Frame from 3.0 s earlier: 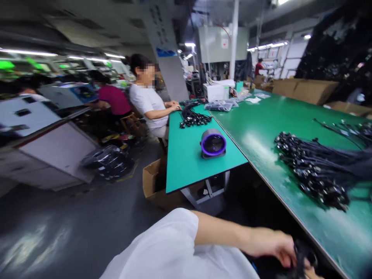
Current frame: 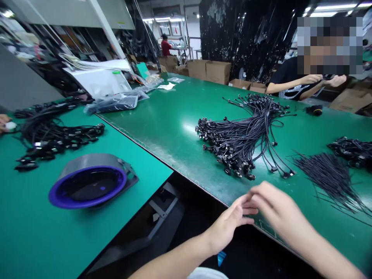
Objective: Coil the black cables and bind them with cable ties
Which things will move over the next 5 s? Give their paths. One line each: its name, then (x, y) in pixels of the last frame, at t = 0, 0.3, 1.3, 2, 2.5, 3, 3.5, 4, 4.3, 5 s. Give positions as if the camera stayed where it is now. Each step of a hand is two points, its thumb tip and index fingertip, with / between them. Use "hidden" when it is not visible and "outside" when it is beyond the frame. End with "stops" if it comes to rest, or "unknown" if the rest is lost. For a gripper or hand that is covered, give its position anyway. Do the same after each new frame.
black cable: hidden (229, 206) (184, 188) (208, 220) (223, 276) (220, 274) (227, 266) outside (228, 278) outside
left hand: (239, 206)/(252, 200) (238, 241)/(247, 245) (147, 241)/(168, 243) (176, 232)/(185, 241) outside (212, 254)/(211, 272) (215, 270)/(226, 274) outside (226, 278)/outside outside
right hand: (260, 192)/(254, 193) (248, 194)/(240, 182) unknown

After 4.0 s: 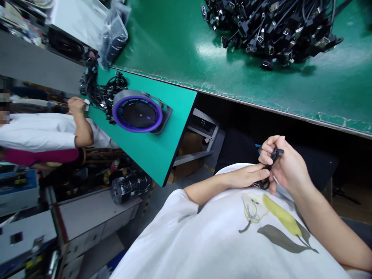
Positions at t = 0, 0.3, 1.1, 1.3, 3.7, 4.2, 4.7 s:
black cable: (271, 165) (272, 160) (294, 169) (283, 151) (283, 125) (286, 132) (288, 139)
left hand: (271, 171)/(271, 176) (270, 160)/(273, 173) (291, 167)/(278, 175) (285, 151)/(275, 162) (278, 139)/(293, 134) unknown
right hand: (277, 136)/(269, 146) (295, 137)/(283, 133) (305, 169)/(311, 166) unknown

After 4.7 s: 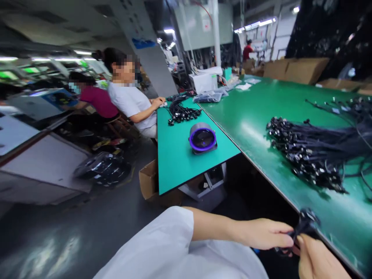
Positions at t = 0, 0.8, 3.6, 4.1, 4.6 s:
black cable: (301, 230) (312, 221) hidden hidden hidden
black cable: hidden hidden (267, 153) (290, 187) (295, 216)
left hand: (300, 245)/(302, 229) (324, 228)/(323, 210) (258, 170)/(269, 178) (265, 180)/(278, 192) (299, 222)/(304, 239)

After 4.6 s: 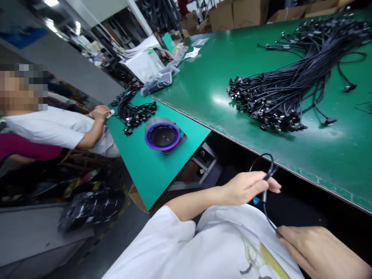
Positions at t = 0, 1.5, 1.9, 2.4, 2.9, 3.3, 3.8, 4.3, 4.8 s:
black cable: (267, 177) (277, 190) (277, 188) (283, 206) (297, 204) (300, 212) (300, 195) (300, 191) (298, 190)
left hand: (268, 183)/(278, 192) (262, 179)/(268, 198) (273, 190)/(275, 205) (280, 206)/(287, 227) (293, 206)/(294, 220) (307, 207)/(305, 223) (298, 191)/(296, 204) (300, 191)/(299, 204) (300, 189)/(305, 186)

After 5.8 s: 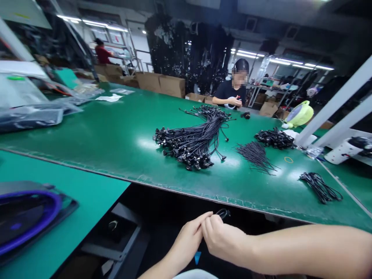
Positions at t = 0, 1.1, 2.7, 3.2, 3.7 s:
black cable: (221, 215) (203, 230) hidden hidden hidden
left hand: (208, 225)/(213, 218) (199, 210)/(209, 221) (201, 192)/(209, 190) (190, 138)/(189, 139) (203, 147)/(203, 150)
right hand: (210, 238)/(211, 227) (213, 226)/(213, 236) unknown

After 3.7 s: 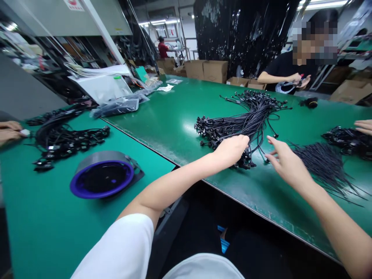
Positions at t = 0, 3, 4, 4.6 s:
bunch of uncoiled black cables: (244, 128) (271, 148) (273, 139) (268, 144)
left hand: (248, 146)/(247, 148) (265, 148)/(262, 150) (271, 176)/(265, 178) (276, 189)/(271, 190)
right hand: (268, 155)/(269, 138) (269, 105)/(276, 95) (269, 160)/(261, 157) (345, 211)/(320, 197)

